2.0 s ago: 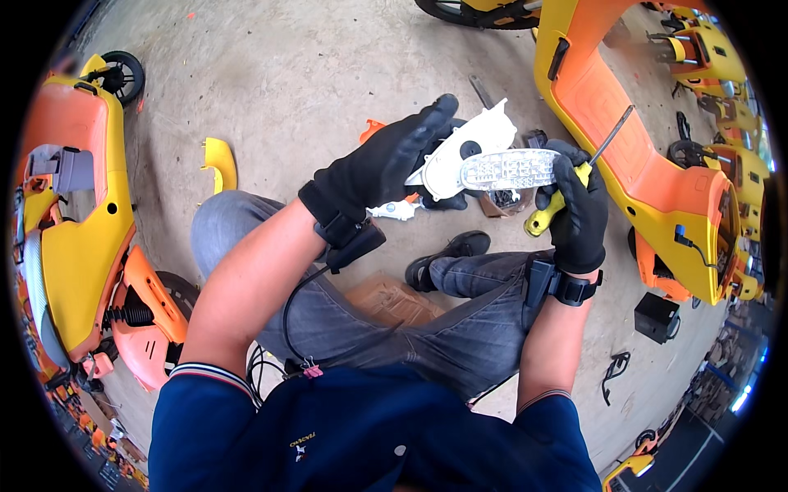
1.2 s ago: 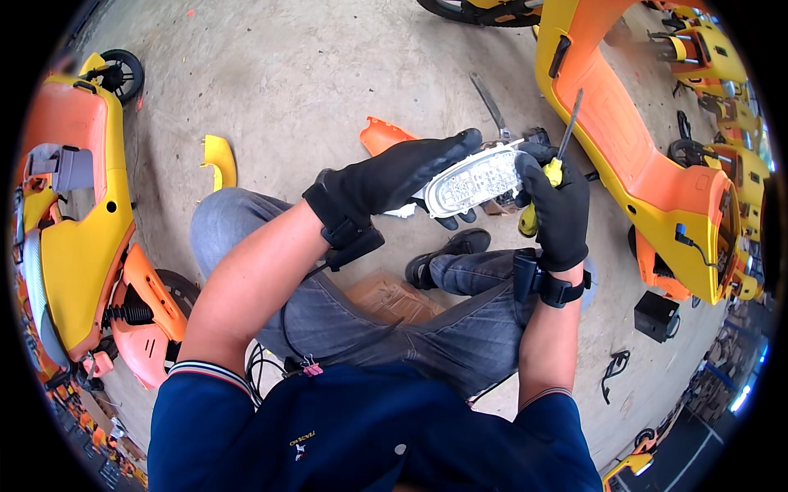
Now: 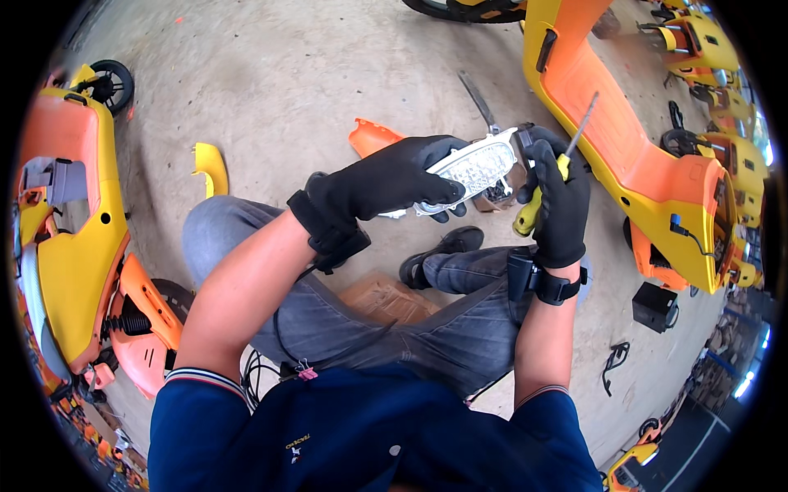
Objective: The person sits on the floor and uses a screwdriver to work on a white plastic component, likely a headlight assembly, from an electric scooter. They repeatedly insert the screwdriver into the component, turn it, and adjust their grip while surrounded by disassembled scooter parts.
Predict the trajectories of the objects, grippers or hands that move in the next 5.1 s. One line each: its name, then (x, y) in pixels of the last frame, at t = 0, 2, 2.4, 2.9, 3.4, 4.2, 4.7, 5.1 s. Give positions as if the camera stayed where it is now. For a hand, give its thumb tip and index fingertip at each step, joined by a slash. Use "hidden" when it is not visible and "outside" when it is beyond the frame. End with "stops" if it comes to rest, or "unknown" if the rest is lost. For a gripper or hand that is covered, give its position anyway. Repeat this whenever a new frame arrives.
yellow-handled screwdriver: (561, 165) (527, 169) (522, 171) (520, 170) (520, 170) (520, 171) (529, 170) (527, 170)
left hand: (462, 194)/(476, 159) (471, 200)/(487, 175) (468, 191)/(482, 171) (464, 187)/(477, 172) stops
right hand: (540, 148)/(532, 138) (501, 162)/(493, 157) (490, 175)/(492, 148) (486, 177)/(491, 146) (488, 177)/(491, 147) (490, 174)/(490, 151) (523, 154)/(500, 154) (504, 164)/(493, 158)

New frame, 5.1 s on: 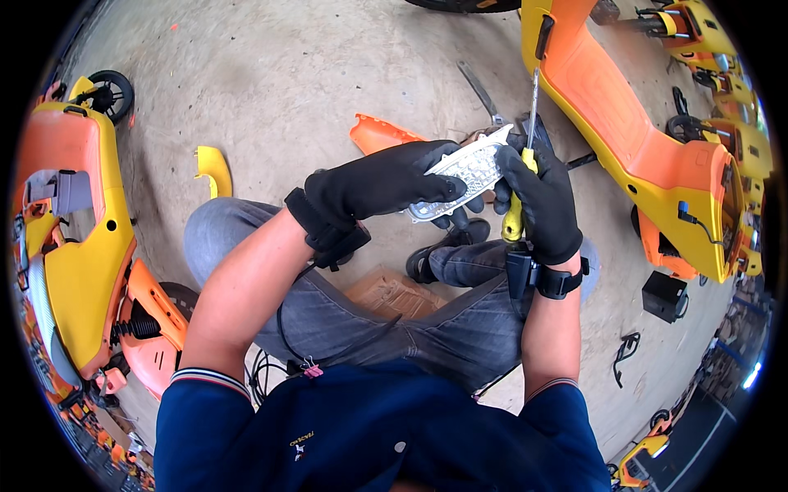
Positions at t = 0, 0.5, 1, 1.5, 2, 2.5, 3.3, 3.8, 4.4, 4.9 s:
white plastic lamp housing: (462, 173) (460, 175) (462, 179) (463, 176) (464, 170) (401, 59) (327, 36) (307, 36) stops
chrome oval lamp reflector: (464, 178) (462, 179) (465, 184) (465, 181) (469, 173) (405, 60) (332, 36) (312, 32) stops
yellow-handled screwdriver: (528, 159) (528, 158) (529, 161) (523, 162) (519, 163) (538, 113) (469, 168) (452, 181) stops
left hand: (465, 194)/(476, 165) (466, 194)/(477, 163) (463, 198)/(475, 170) (464, 200)/(478, 164) (474, 194)/(485, 174) (422, 63)/(432, 60) (339, 30)/(357, 23) (340, 53)/(335, 26) (316, 38)/(342, 28) (321, 35)/(346, 24)
right hand: (503, 154)/(493, 149) (502, 156)/(493, 149) (495, 164)/(493, 157) (485, 176)/(492, 153) (486, 172)/(492, 146) (523, 118)/(513, 100) (416, 168)/(420, 163) (415, 165)/(416, 163) (410, 174)/(417, 166) (428, 170)/(432, 167)

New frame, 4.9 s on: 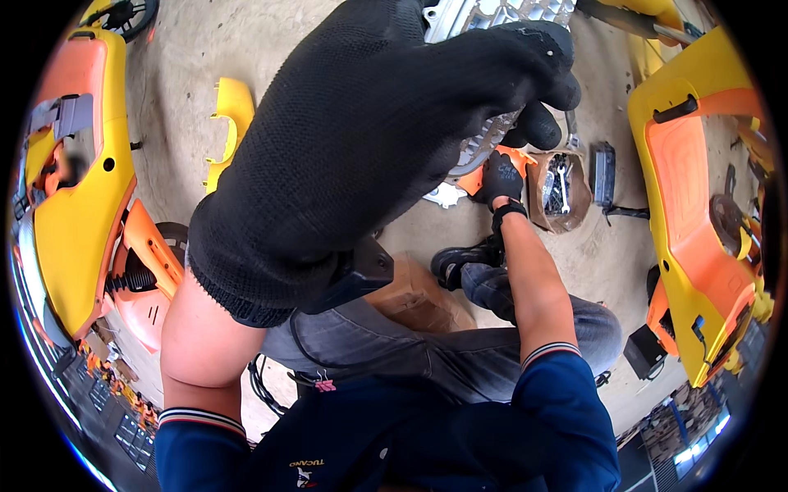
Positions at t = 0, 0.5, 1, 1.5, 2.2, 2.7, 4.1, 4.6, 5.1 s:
white plastic lamp housing: (492, 37) (483, 26) (493, 28) (544, 72) (603, 258) (607, 249) (595, 251) (592, 241) (594, 256)
chrome oval lamp reflector: (505, 37) (500, 22) (510, 24) (551, 77) (605, 264) (608, 256) (598, 259) (595, 247) (595, 263)
yellow-handled screwdriver: (503, 191) (503, 190) (520, 182) (552, 167) (651, 310) (643, 302) (629, 309) (641, 322) (629, 321)
left hand: (588, 121)/(576, 59) (576, 111)/(570, 57) (557, 113)/(562, 64) (594, 133)/(584, 108) (608, 303)/(625, 256) (595, 297)/(619, 246) (592, 294)/(606, 250) (604, 280)/(613, 243) (604, 310)/(625, 244)
right hand: (486, 165)/(489, 162) (464, 146)/(470, 146) (460, 147)/(467, 142) (533, 165)/(536, 162) (638, 288)/(644, 263) (623, 277)/(630, 256) (606, 283)/(620, 268) (617, 302)/(622, 280) (607, 305)/(612, 280)

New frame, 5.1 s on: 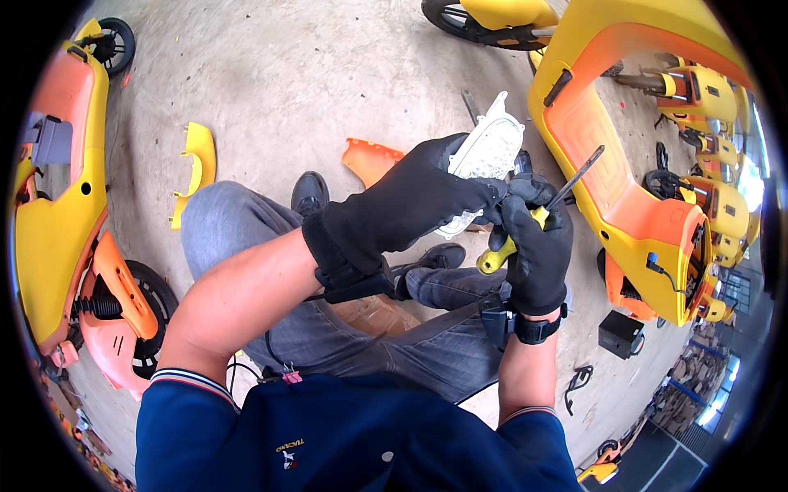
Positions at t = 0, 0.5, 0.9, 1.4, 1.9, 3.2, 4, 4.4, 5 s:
white plastic lamp housing: (478, 165) (478, 165) (478, 164) (480, 166) (483, 169) (492, 182) (485, 195) stops
chrome oval lamp reflector: (481, 170) (481, 169) (481, 169) (483, 171) (487, 174) (495, 188) (487, 200) stops
yellow-handled screwdriver: (539, 214) (539, 221) (537, 229) (531, 235) (554, 210) stops
left hand: (499, 192)/(506, 157) (496, 200)/(507, 160) (498, 201)/(508, 160) (498, 207)/(510, 159) (501, 207)/(508, 171) (502, 222)/(513, 178) (506, 189)/(518, 188) stops
right hand: (511, 205)/(508, 188) (506, 211)/(511, 190) (502, 216)/(510, 199) (501, 220)/(511, 203) (519, 189)/(528, 180) (524, 191)/(522, 168) (526, 193)/(519, 184) (532, 194)/(524, 186) (531, 196)/(527, 184)

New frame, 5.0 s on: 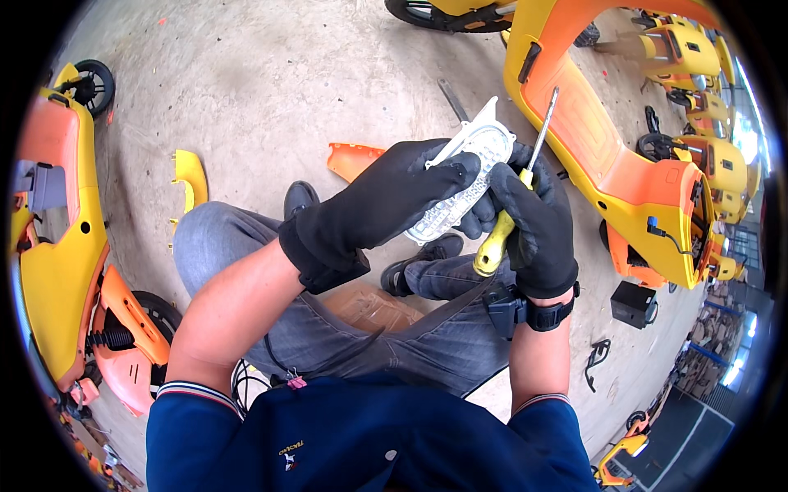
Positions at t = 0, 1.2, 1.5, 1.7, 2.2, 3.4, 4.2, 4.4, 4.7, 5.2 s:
white plastic lamp housing: (459, 175) (461, 181) (461, 184) (462, 184) (462, 185) (435, 142) (429, 122) stops
chrome oval lamp reflector: (462, 180) (465, 184) (465, 188) (466, 187) (466, 188) (442, 144) (436, 125) stops
yellow-handled screwdriver: (524, 178) (525, 182) (525, 184) (525, 186) (525, 186) (519, 193) (575, 196) (570, 196) (553, 205) (548, 203)
left hand: (472, 166)/(487, 169) (476, 185)/(490, 171) (469, 206)/(487, 172) (472, 206)/(486, 178) (475, 204)/(488, 181) (454, 157)/(463, 139) (447, 159)/(453, 128) (450, 159)/(453, 130) (450, 153)/(451, 126) (451, 160)/(451, 128)
right hand: (502, 171)/(498, 160) (501, 177)/(498, 166) (501, 180)/(501, 172) (500, 182)/(500, 171) (501, 181)/(498, 164) (505, 223)/(501, 188) (585, 257)/(603, 212) (579, 274)/(599, 220) (578, 269)/(597, 231) (571, 266)/(586, 231)

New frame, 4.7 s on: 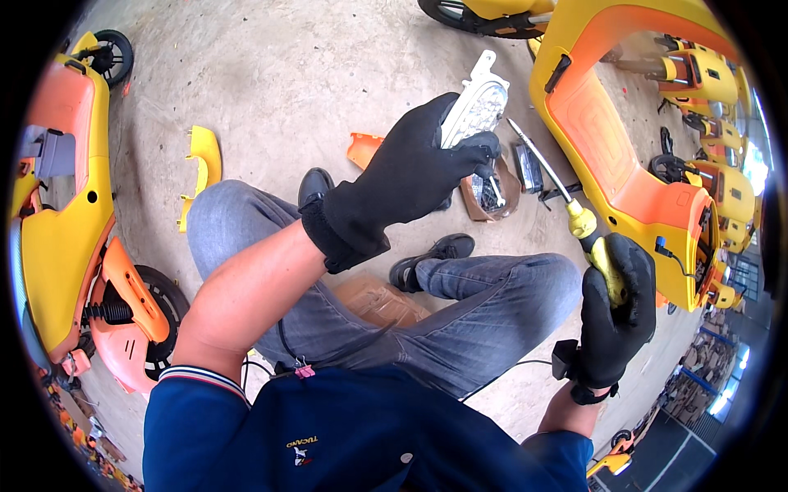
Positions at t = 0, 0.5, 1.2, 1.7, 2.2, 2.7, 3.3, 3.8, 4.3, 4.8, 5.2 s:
white plastic lamp housing: (468, 121) (469, 123) (470, 126) (471, 131) (472, 136) (474, 138) (477, 144) (471, 142) (467, 135) (467, 140) (460, 127)
chrome oval lamp reflector: (474, 124) (475, 126) (476, 130) (476, 135) (477, 140) (478, 142) (481, 148) (475, 146) (472, 139) (471, 145) (465, 132)
yellow-handled screwdriver: (577, 215) (573, 213) (572, 214) (571, 211) (570, 215) (565, 221) (553, 231) (556, 223) (552, 223) (547, 229) (552, 221)
left hand: (487, 154)/(489, 128) (487, 162)/(489, 131) (484, 157)/(483, 131) (483, 161)/(481, 133) (480, 165)/(477, 137) (482, 165)/(477, 136) (484, 172)/(478, 134) (474, 170)/(484, 112) (478, 167)/(485, 113) (476, 170)/(485, 117) (473, 161)/(478, 110)
right hand: (595, 279)/(617, 244) (589, 276)/(607, 243) (587, 272)/(603, 246) (590, 269)/(618, 242) (590, 274)/(620, 253) (581, 273)/(604, 255) (568, 283)/(572, 261) (566, 268)/(590, 239) (559, 273)/(575, 247) (562, 264)/(558, 261) (557, 272)/(582, 238)

